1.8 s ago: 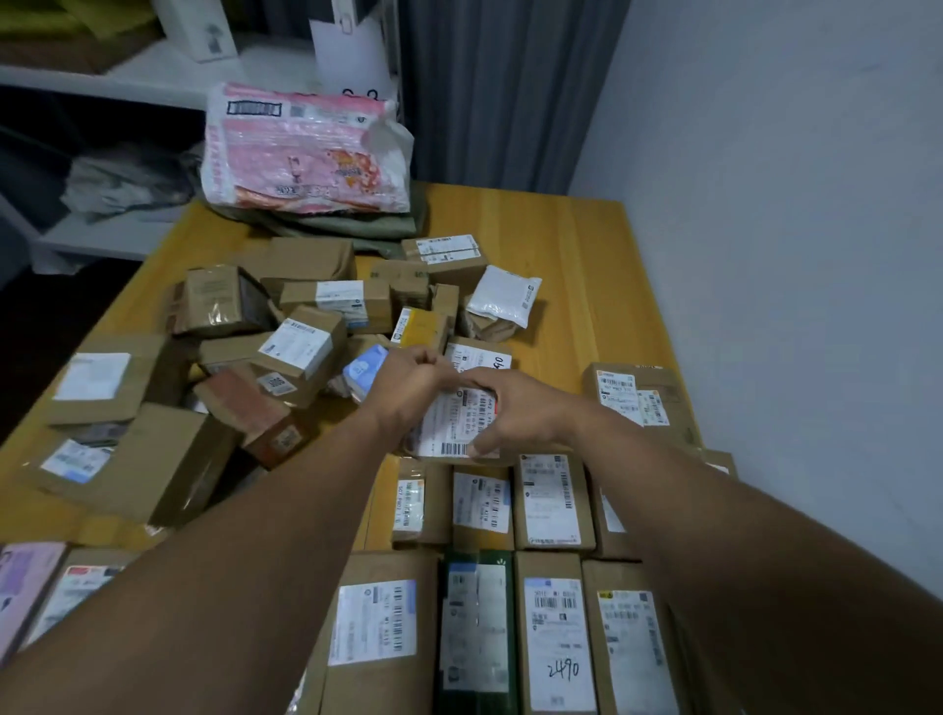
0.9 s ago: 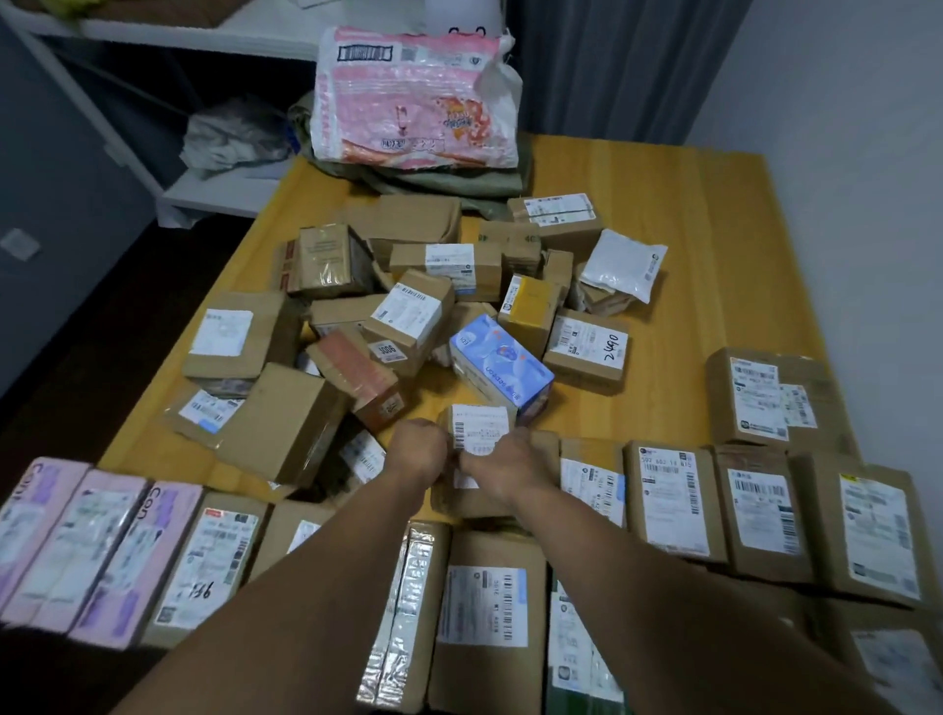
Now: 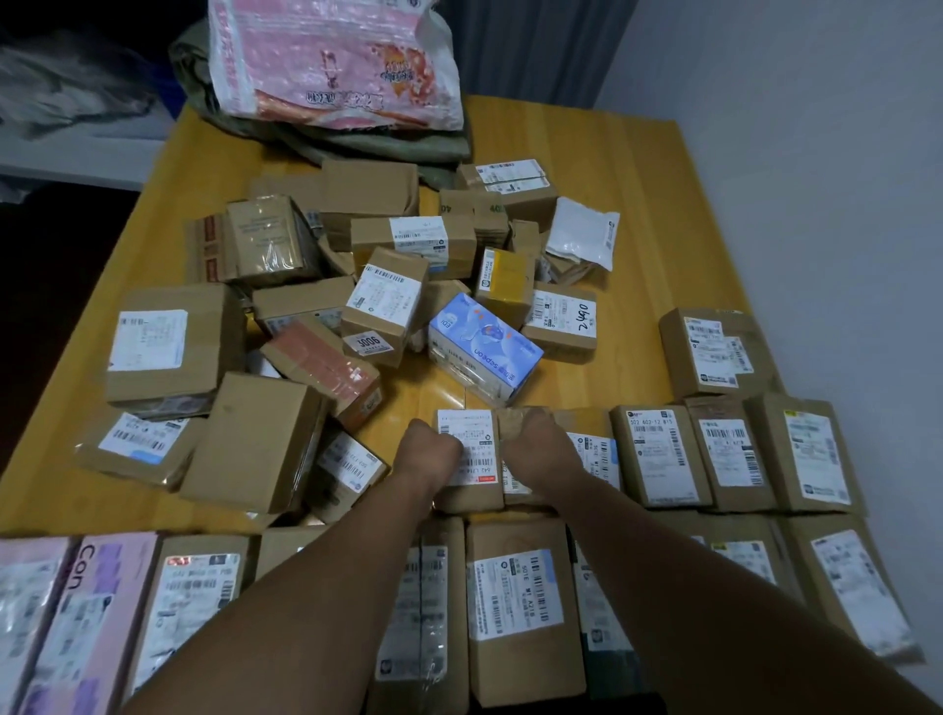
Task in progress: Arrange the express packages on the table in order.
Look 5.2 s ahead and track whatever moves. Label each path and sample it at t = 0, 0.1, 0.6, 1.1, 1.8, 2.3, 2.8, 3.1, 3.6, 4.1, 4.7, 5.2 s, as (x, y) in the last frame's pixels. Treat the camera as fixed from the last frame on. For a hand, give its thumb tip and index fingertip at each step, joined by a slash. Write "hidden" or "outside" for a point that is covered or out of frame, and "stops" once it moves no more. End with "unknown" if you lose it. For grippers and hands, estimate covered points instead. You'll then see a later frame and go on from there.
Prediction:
cardboard box marked 2490 with green lettering: (560, 321) (560, 321) (560, 321) (554, 317) (558, 335) (598, 321) (485, 357) (390, 425) (387, 456) (360, 470) (261, 376) outside
oblong cardboard box with red-logo label: (255, 444) (255, 444) (255, 444) (255, 444) (255, 444) (255, 444) (255, 444) (272, 427) (277, 427) (209, 434) (79, 329) outside
left hand: (452, 444)/(435, 433) (448, 434)/(429, 421) (477, 366)/(473, 355) (523, 340)/(503, 321) (515, 339)/(496, 315) (491, 366)/(480, 336) (341, 399)/(324, 384) (241, 445)/(203, 412) (286, 463)/(189, 408) (194, 463)/(119, 414) outside outside
right hand: (509, 442)/(520, 429) (516, 430)/(525, 417) (568, 356)/(588, 340) (562, 341)/(575, 296) (563, 375)/(581, 301) (573, 355)/(635, 294) (430, 398)/(525, 319) (304, 465)/(419, 396) (317, 455)/(416, 401) (265, 467)/(362, 425) (108, 358)/(240, 363) outside

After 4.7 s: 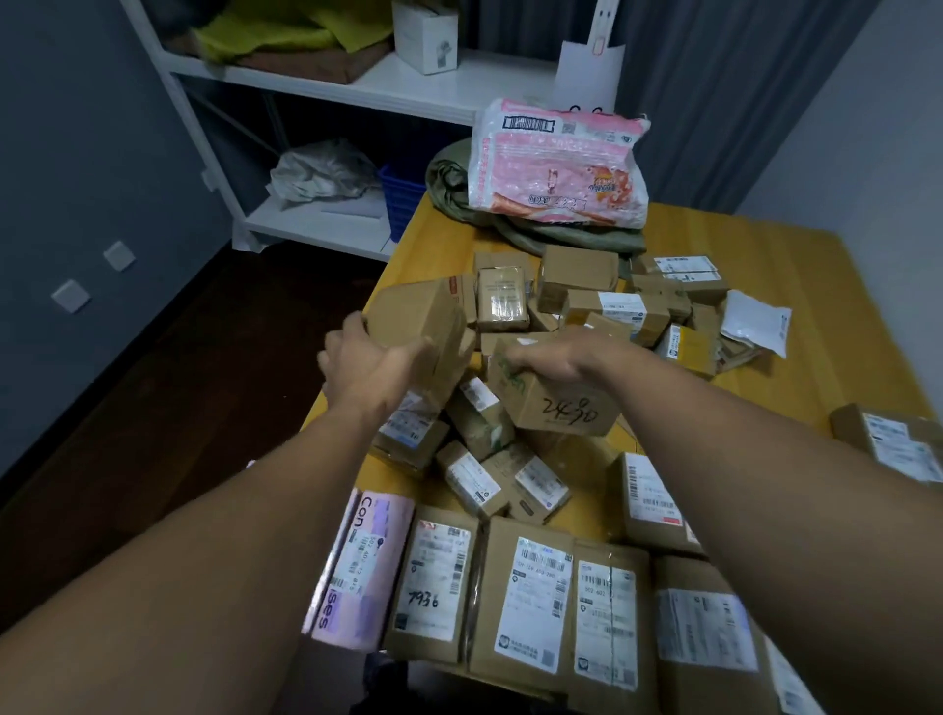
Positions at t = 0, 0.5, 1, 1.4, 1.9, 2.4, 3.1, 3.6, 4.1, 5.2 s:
cardboard box marked 2490 with green lettering: (553, 386) (378, 341) (316, 347) (362, 370) (380, 385) (384, 388) (387, 391) (389, 391) (388, 392) (340, 370)
oblong cardboard box with red-logo label: (417, 339) (302, 347) (280, 372) (316, 397) (340, 421) (347, 422) (343, 416) (348, 403) (331, 409) (312, 411)
left hand: (425, 333)/(366, 317) (317, 349)/(248, 330) (294, 365)/(232, 365) (332, 393)/(278, 391) (346, 417)/(297, 412) (345, 415)/(304, 411) (332, 399)/(296, 401) (334, 396)/(315, 401) (329, 418)/(289, 398) (322, 421)/(272, 408)
right hand: (493, 355)/(536, 376) (328, 300)/(391, 328) (293, 311)/(339, 347) (345, 348)/(404, 360) (346, 397)/(426, 369) (351, 407)/(432, 370) (354, 411)/(435, 371) (353, 412)/(434, 372) (355, 413)/(435, 372) (311, 362)/(382, 360)

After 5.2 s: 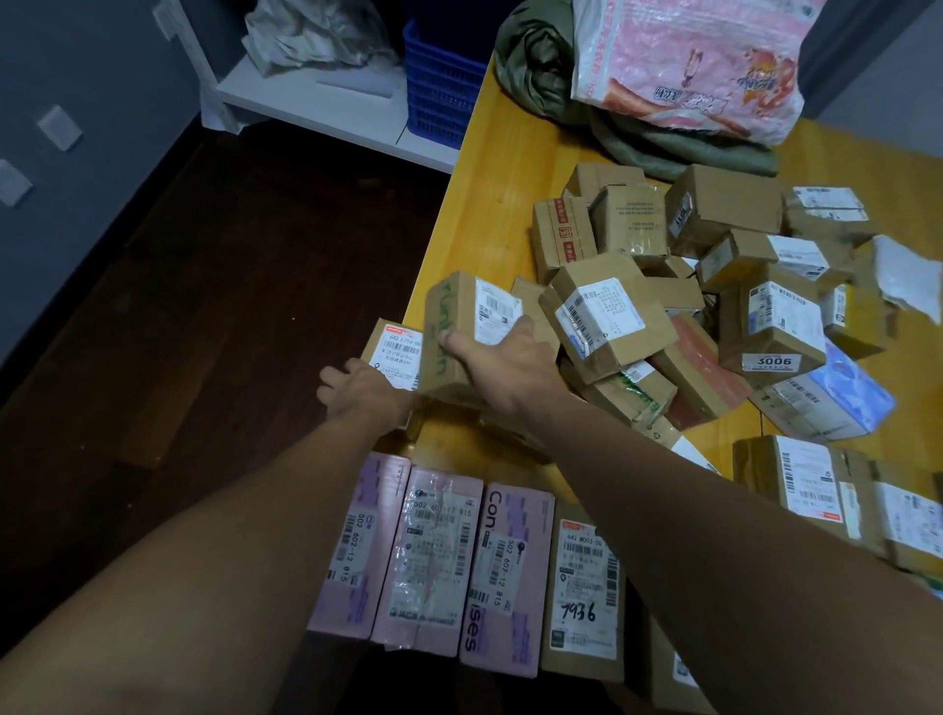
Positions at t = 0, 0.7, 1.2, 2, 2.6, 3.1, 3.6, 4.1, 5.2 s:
cardboard box marked 2490 with green lettering: (479, 342) (466, 357) (486, 394) (480, 424) (483, 421) stops
oblong cardboard box with red-logo label: (392, 372) (379, 379) (393, 384) (403, 400) stops
left hand: (426, 395)/(353, 373) (408, 395)/(333, 375) (421, 401)/(344, 377) (406, 400)/(381, 386) (419, 400)/(410, 404) (411, 389)/(393, 406) (421, 423)/(396, 417) (418, 420)/(399, 419) (490, 414)/(495, 391)
right hand: (444, 332)/(512, 322) (422, 382)/(505, 329) (454, 410)/(524, 369) (486, 428)/(535, 414) (492, 429)/(526, 414) (556, 424)/(567, 423) (587, 451)/(620, 431) (597, 453)/(618, 431) (570, 420)/(614, 373)

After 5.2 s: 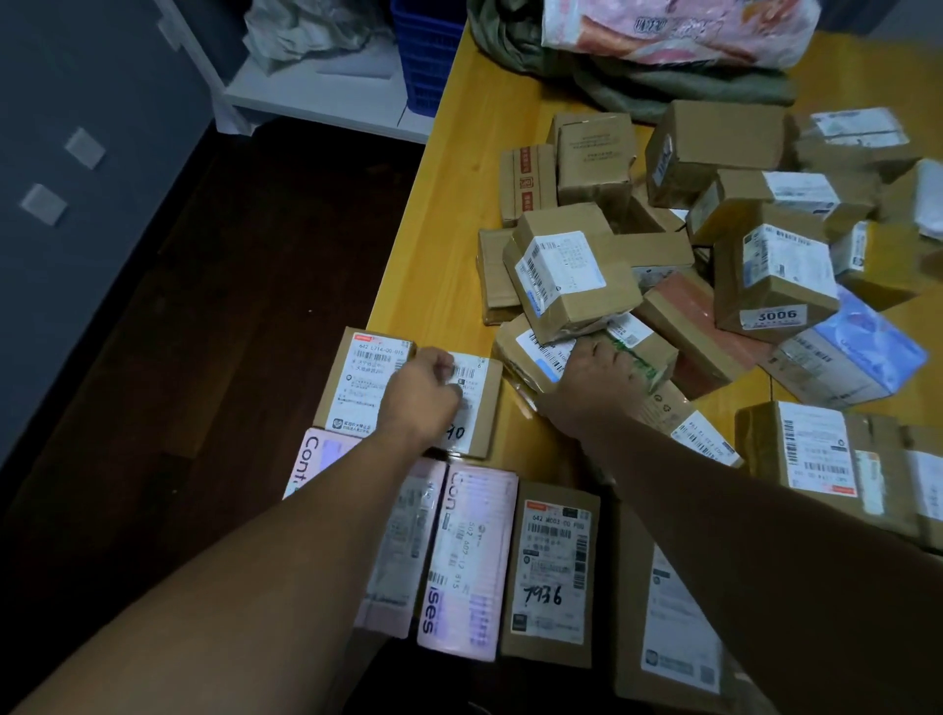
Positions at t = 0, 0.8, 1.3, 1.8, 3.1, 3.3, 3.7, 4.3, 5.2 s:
taped cardboard box with blue-striped label: (545, 358) (587, 390) (552, 384) (551, 382) (529, 397) (528, 405) stops
small narrow cardboard box with barcode label: (620, 441) (620, 441) (620, 441) (620, 441) (620, 441) (620, 441) (620, 441) (604, 425) (639, 400)
left hand: (448, 390)/(455, 367) (497, 365)/(491, 361) (509, 344)/(521, 372) (532, 409)/(535, 409) (477, 419)/(456, 378) (481, 422)/(458, 378) (465, 415)/(454, 384) (501, 385)/(503, 378) (612, 393)/(599, 397)
right hand: (539, 393)/(587, 340) (591, 367)/(618, 352) (595, 402)/(565, 333) (519, 354)/(606, 357) (517, 429)/(559, 389) (527, 426)/(561, 376) (516, 426)/(540, 366) (602, 439)/(647, 407) (672, 405)/(684, 400)

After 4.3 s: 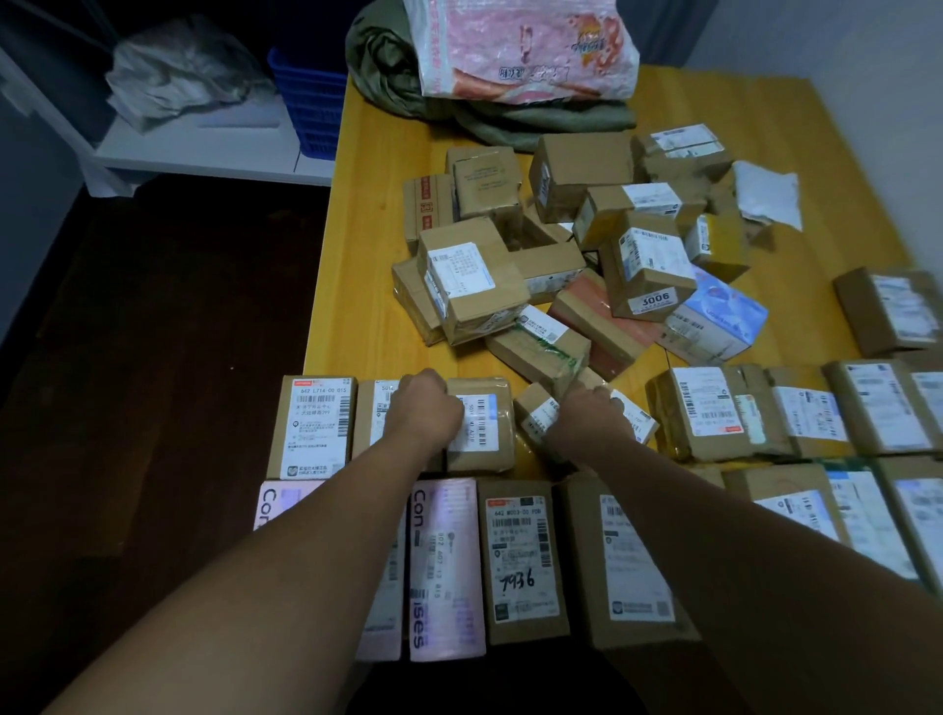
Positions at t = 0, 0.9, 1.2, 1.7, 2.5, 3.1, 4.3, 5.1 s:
small narrow cardboard box with barcode label: (544, 420) (586, 393) (595, 385) (603, 423) (569, 418) (552, 421) (543, 432) (543, 432)
flat cardboard box printed Hello: (619, 413) (619, 413) (619, 413) (619, 413) (619, 413) (619, 413) (606, 399) (606, 389)
left hand: (447, 403)/(447, 396) (544, 389)/(534, 395) (573, 380)/(549, 386) (582, 425)/(569, 412) (507, 419)/(493, 414) (505, 438)/(493, 407) (504, 413)/(494, 397) (537, 417)/(525, 380)
right hand: (544, 431)/(575, 396) (593, 389)/(602, 383) (597, 395)/(606, 388) (610, 382)/(609, 340) (550, 404)/(569, 410) (524, 412)/(559, 411) (582, 411)/(606, 381) (593, 421)/(615, 370)

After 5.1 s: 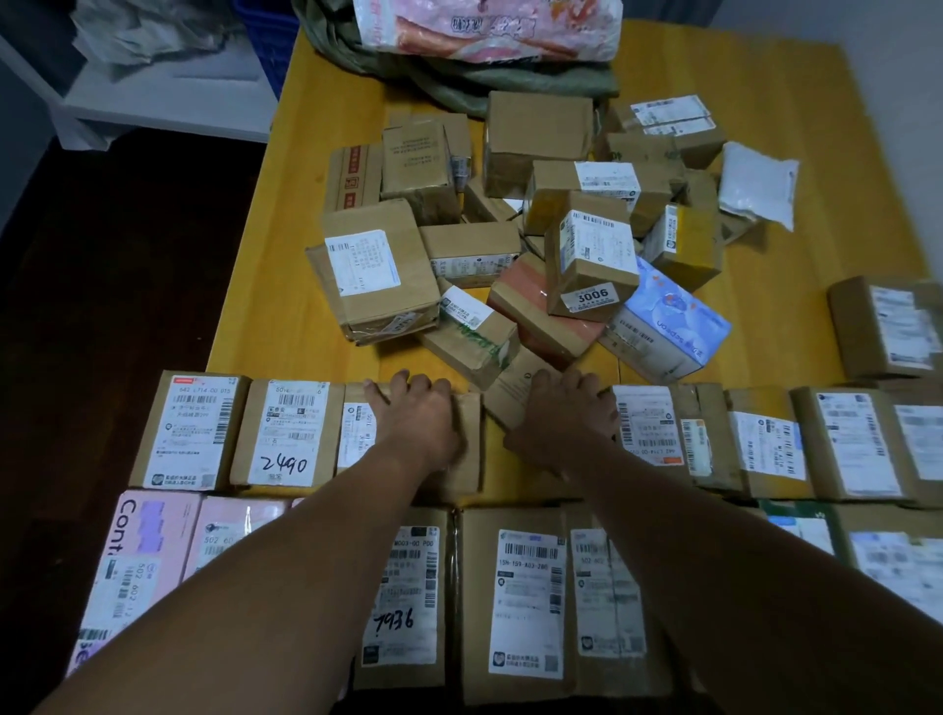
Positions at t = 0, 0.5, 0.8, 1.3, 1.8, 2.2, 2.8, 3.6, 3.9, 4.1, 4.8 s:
flat cardboard box printed Hello: (538, 401) (564, 426) (504, 416) (423, 378) (391, 393) (293, 338) (140, 283) (230, 311) (229, 311) (219, 311) (214, 310)
left hand: (446, 431)/(441, 388) (464, 400)/(456, 368) (436, 372)/(456, 378) (415, 375)/(423, 351) (338, 349)/(340, 337) (216, 318)/(274, 351) (125, 309)/(158, 315) (223, 345)/(216, 342) (222, 341)/(214, 338) (223, 311)/(215, 303) (300, 302)/(291, 291)
right hand: (509, 440)/(547, 382) (533, 427)/(572, 406) (503, 364)/(504, 392) (486, 321)/(441, 351) (462, 373)/(407, 328) (355, 306)/(348, 285) (214, 317)/(227, 308) (283, 341)/(288, 341) (284, 343)/(276, 344) (273, 321)/(275, 313) (334, 310)/(426, 253)

